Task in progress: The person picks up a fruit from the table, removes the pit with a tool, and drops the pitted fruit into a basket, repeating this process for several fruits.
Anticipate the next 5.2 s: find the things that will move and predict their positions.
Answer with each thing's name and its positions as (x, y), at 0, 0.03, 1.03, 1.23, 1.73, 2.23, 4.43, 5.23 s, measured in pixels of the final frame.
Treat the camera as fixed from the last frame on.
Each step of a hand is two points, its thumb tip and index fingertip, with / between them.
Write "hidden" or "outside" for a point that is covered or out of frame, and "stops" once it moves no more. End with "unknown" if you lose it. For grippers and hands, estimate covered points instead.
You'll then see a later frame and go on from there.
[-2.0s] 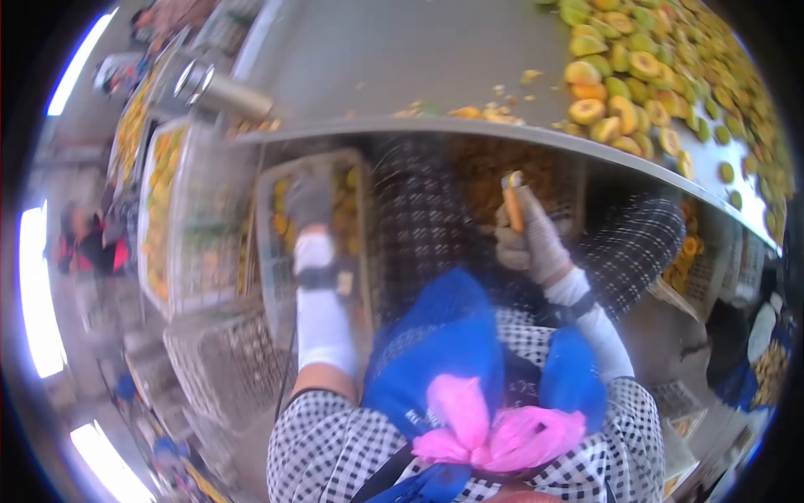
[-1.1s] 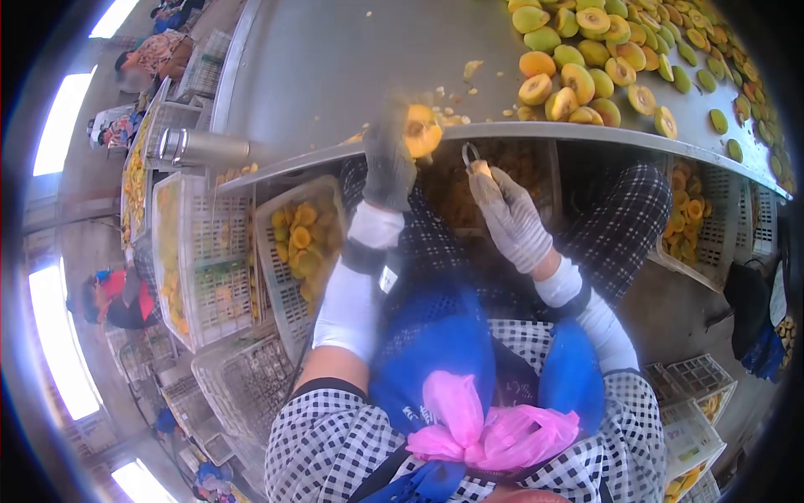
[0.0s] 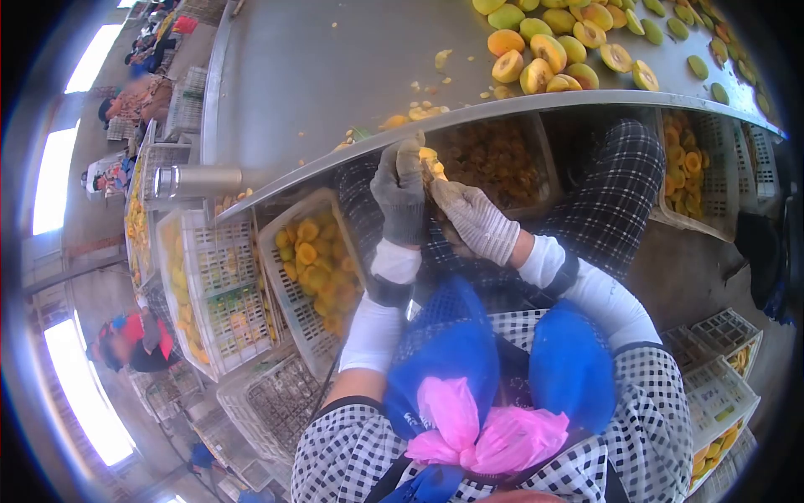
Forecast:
wooden-handled pitting tool: (438, 180) (440, 178) (456, 186) (459, 183) (511, 128) (443, 163) (471, 172) (423, 207)
yellow peach half: (507, 67) (507, 67) (507, 67) (507, 67) (474, 80) (404, 169) hidden hidden
orange peach half: (505, 43) (505, 43) (505, 43) (505, 43) (505, 43) (505, 43) (450, 37) (396, 205)
left hand: (404, 147)/(415, 139) (407, 146)/(416, 137) (314, 226)/(304, 212) (362, 129)/(353, 106) (466, 94)/(476, 53) (351, 153)/(394, 125) (423, 17)/(453, 28) (338, 166)/(411, 175)
right hand: (432, 188)/(427, 212) (433, 185)/(428, 208) (461, 166)/(457, 204) (464, 162)/(460, 199) (509, 125)/(493, 145) (435, 178)/(436, 180) (475, 162)/(464, 195) (415, 224)/(434, 214)

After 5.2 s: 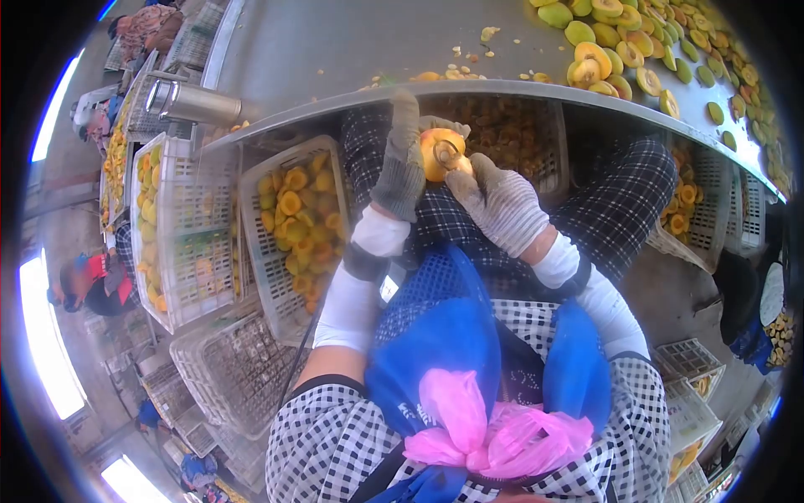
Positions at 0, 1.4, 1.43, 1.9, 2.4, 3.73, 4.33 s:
wooden-handled pitting tool: (460, 166) (511, 160) (509, 159) (457, 160) (472, 163) (507, 128) (493, 148)
orange peach half: (441, 153) (468, 101) (459, 97) (442, 121) hidden hidden hidden
yellow peach half: (584, 73) (584, 73) (584, 73) (584, 73) (584, 73) (463, 111) (490, 125)
left hand: (386, 97)/(455, 130) (441, 68)/(469, 76) (432, 68)/(463, 75) (414, 92)/(446, 90) (315, 190)/(314, 179) (448, 77)/(465, 87) (469, 90)/(482, 101)
right hand: (450, 181)/(467, 176) (531, 141)/(512, 192) (519, 145)/(503, 182) (448, 170)/(464, 165) (466, 166)/(461, 175) (508, 139)/(501, 136) (483, 159)/(497, 161)

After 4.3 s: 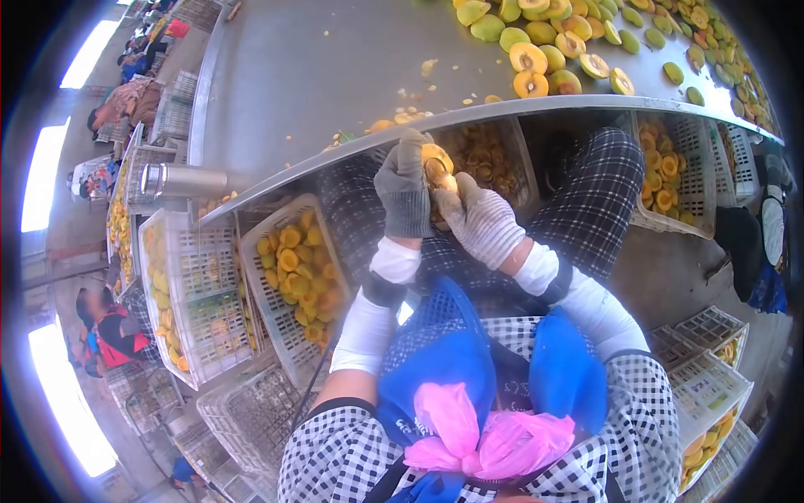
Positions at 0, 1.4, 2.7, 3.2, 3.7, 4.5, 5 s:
wooden-handled pitting tool: (446, 184) (447, 189) (480, 151) (431, 198) (446, 196) (489, 153) (455, 167)
yellow peach half: (435, 165) (393, 169) hidden hidden hidden hidden hidden
yellow peach half: (530, 84) (530, 84) (398, 109) (408, 192) (441, 176) (500, 136) hidden
left hand: (409, 137)/(428, 141) (357, 145)/(388, 142) (390, 91)/(418, 90) (356, 157)/(418, 164) (397, 145)/(439, 159) (466, 120)/(472, 129) (347, 204)/(338, 200)
right hand: (437, 197)/(454, 193) (433, 203)/(430, 210) (476, 161)/(466, 165) (426, 209)/(442, 208) (442, 203)/(451, 207) (488, 152)/(485, 198) (455, 166)/(459, 205)

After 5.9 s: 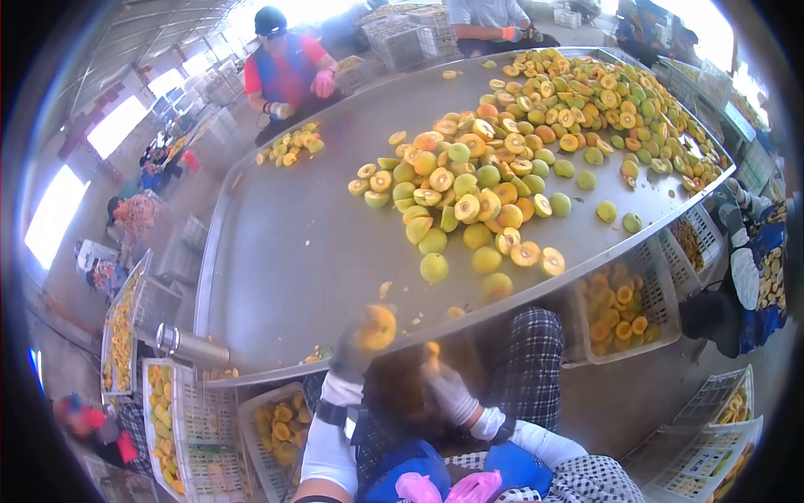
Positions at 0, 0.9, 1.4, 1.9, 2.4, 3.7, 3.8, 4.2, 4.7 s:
wooden-handled pitting tool: (432, 358) (368, 401) (386, 400) (393, 393) (371, 435) (408, 396) (401, 396) (435, 379) (428, 379)
yellow peach half: (376, 328) (349, 394) (367, 392) (370, 384) (363, 400) (275, 423) (286, 444) (280, 430) (280, 430)
left hand: (370, 318)/(388, 315) (306, 374)/(359, 368) (325, 371)/(379, 370) (368, 381)/(372, 366) (360, 389)/(366, 378) (244, 424)/(269, 413) (269, 439)/(282, 436) (294, 428)/(292, 424) (259, 418)/(256, 421)
right hand: (425, 366)/(422, 379) (365, 412)/(374, 402) (381, 408)/(389, 406) (389, 403)/(385, 398) (368, 419)/(376, 446) (401, 403)/(405, 400) (396, 390)/(404, 408) (439, 396)/(431, 375) (469, 402)/(453, 385)

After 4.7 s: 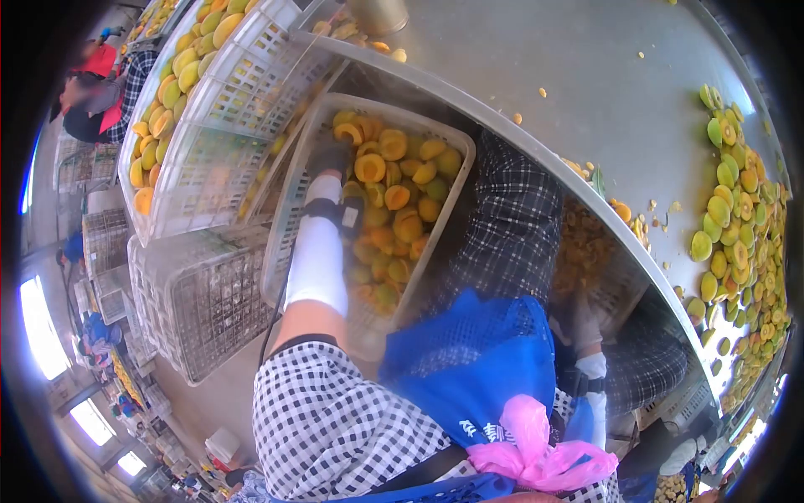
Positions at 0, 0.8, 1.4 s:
wooden-handled pitting tool: (595, 290) (613, 300) (635, 321)
green peach half: (701, 246) (701, 246) (685, 255)
left hand: (345, 130)/(333, 129) (598, 156)/(625, 146) (708, 244)/(696, 220)
right hand: (561, 310)/(569, 285) (615, 305)/(597, 299) (641, 321)/(624, 318)

